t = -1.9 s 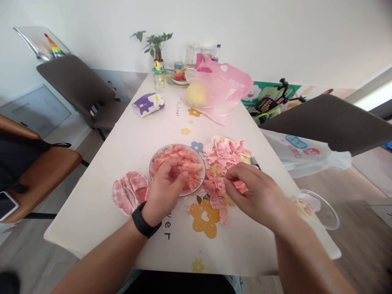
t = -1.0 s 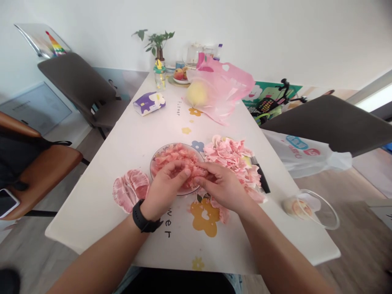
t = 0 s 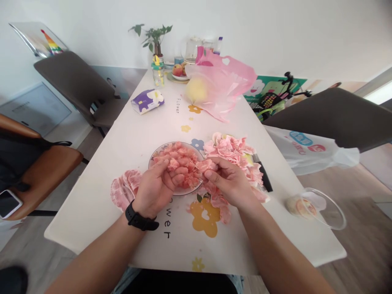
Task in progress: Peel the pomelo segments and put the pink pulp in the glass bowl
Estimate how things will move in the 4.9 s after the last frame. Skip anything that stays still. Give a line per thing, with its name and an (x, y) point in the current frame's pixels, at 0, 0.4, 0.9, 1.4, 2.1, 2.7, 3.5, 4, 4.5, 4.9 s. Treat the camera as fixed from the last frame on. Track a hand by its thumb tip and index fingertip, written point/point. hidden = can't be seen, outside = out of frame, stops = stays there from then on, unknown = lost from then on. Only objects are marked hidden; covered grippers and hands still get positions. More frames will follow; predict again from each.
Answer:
pink pomelo segment piece: (206, 167) (208, 163) (202, 163) (180, 166) (181, 167) (173, 166) (179, 167) stops
left hand: (170, 158)/(173, 157) (173, 161)/(171, 162) (171, 157)/(165, 156) (178, 160)/(177, 158) (177, 161)/(176, 160) (173, 159)/(169, 159) (180, 162)/(178, 162) (185, 164)/(181, 164) (184, 164)/(180, 157) (184, 167)/(182, 170)
right hand: (203, 170)/(201, 163) (208, 164)/(207, 154) (199, 158)/(201, 170) (182, 169)/(180, 169) (189, 167)/(185, 168) (200, 170)/(200, 174) (184, 170)/(185, 176) (189, 170)/(194, 174) (181, 165)/(179, 167) (182, 166)/(187, 170)

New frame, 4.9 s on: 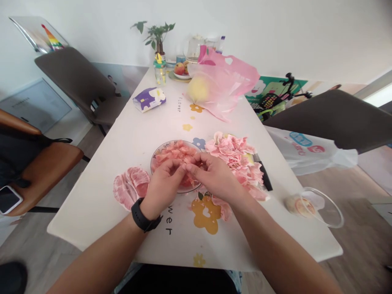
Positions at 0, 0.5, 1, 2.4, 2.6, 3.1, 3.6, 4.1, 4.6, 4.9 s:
pink pomelo segment piece: (186, 165) (187, 165) (191, 166) (184, 163) (187, 166) (191, 170) (199, 179) (232, 163) hidden hidden
left hand: (187, 165)/(185, 168) (181, 159)/(180, 160) (177, 157)/(176, 159) (182, 159)/(181, 161) (185, 163)/(185, 164) (189, 166)/(187, 171) (187, 167)/(187, 171) (175, 163)/(179, 165) (172, 173)/(183, 160) (175, 169)/(178, 169)
right hand: (186, 164)/(190, 168) (187, 160)/(187, 160) (192, 159)/(195, 161) (186, 164)/(182, 169) (188, 164)/(191, 174) (187, 170)/(196, 180) (193, 167)/(197, 175) (227, 160)/(224, 167) (250, 160)/(246, 163) (254, 162)/(249, 164)

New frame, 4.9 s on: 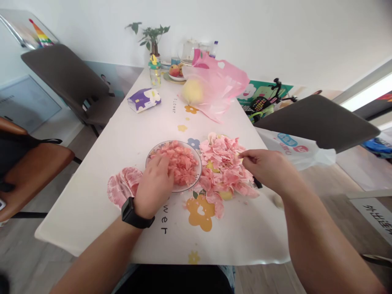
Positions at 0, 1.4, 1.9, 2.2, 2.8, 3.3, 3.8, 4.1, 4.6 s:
pink pomelo segment piece: hidden (230, 170) (191, 168) (188, 163) (184, 163) (182, 165) (193, 154) (189, 156) (181, 165)
left hand: (170, 168)/(173, 168) (194, 182)/(196, 182) (197, 180)/(190, 160) (187, 174)/(184, 156) (178, 170)/(181, 165) (177, 171)/(173, 176) (177, 168)/(171, 173) (174, 161)/(171, 167) (174, 165)/(178, 164)
right hand: (245, 160)/(240, 162) (235, 150)/(221, 159) (197, 168)/(193, 163) (189, 170)/(184, 157) (186, 166)/(176, 156) (181, 165)/(179, 163) (193, 151)/(191, 149) (189, 155)/(186, 149) (185, 162)/(178, 159)

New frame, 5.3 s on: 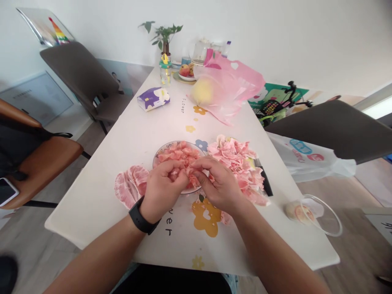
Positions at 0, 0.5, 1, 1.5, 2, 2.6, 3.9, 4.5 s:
left hand: (183, 172)/(184, 175) (180, 168)/(180, 169) (188, 166)/(188, 162) (189, 168)/(190, 167) (189, 170)/(189, 174) (189, 170)/(188, 174) (185, 168)/(182, 169) (194, 171)/(191, 168)
right hand: (196, 170)/(189, 169) (193, 166)/(196, 163) (194, 165)/(198, 162) (195, 168)/(192, 161) (191, 173)/(190, 165) (190, 172)/(190, 172) (192, 167)/(190, 170) (196, 170)/(192, 169)

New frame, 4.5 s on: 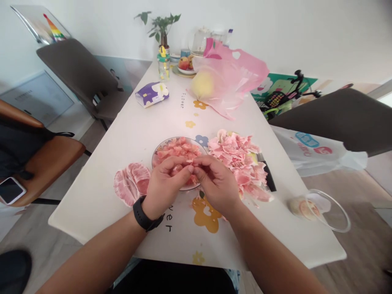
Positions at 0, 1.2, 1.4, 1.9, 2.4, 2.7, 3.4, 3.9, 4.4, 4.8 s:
left hand: (193, 167)/(190, 164) (187, 164)/(177, 174) (185, 164)/(176, 173) (186, 165)/(184, 169) (185, 161)/(175, 177) (185, 163)/(176, 177) (183, 156)/(182, 166) (190, 165)/(187, 165) (188, 168)/(190, 168) (185, 169)/(186, 170)
right hand: (195, 166)/(191, 165) (191, 172)/(188, 174) (188, 168)/(187, 169) (191, 167)/(189, 168) (192, 169)/(190, 169) (193, 167)/(194, 165) (190, 166)/(191, 157) (193, 165)/(193, 164) (194, 167)/(192, 167) (192, 170)/(190, 172)

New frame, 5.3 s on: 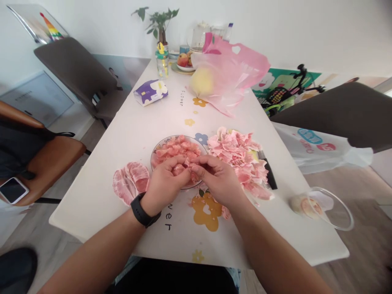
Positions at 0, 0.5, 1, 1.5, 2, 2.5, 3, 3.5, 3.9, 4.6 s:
left hand: (193, 171)/(190, 168) (196, 172)/(188, 173) (195, 171)/(192, 175) (194, 173)/(188, 173) (188, 171)/(183, 171) (183, 158)/(176, 163) (189, 161)/(183, 160) (189, 162)/(175, 180) (190, 166)/(178, 179) (189, 168)/(188, 168)
right hand: (191, 165)/(189, 162) (195, 166)/(194, 170) (196, 166)/(197, 173) (193, 170)/(195, 172) (197, 162)/(201, 169) (198, 162)/(194, 157) (189, 169)/(185, 166) (197, 166)/(192, 167) (201, 164)/(195, 167) (197, 168)/(193, 170)

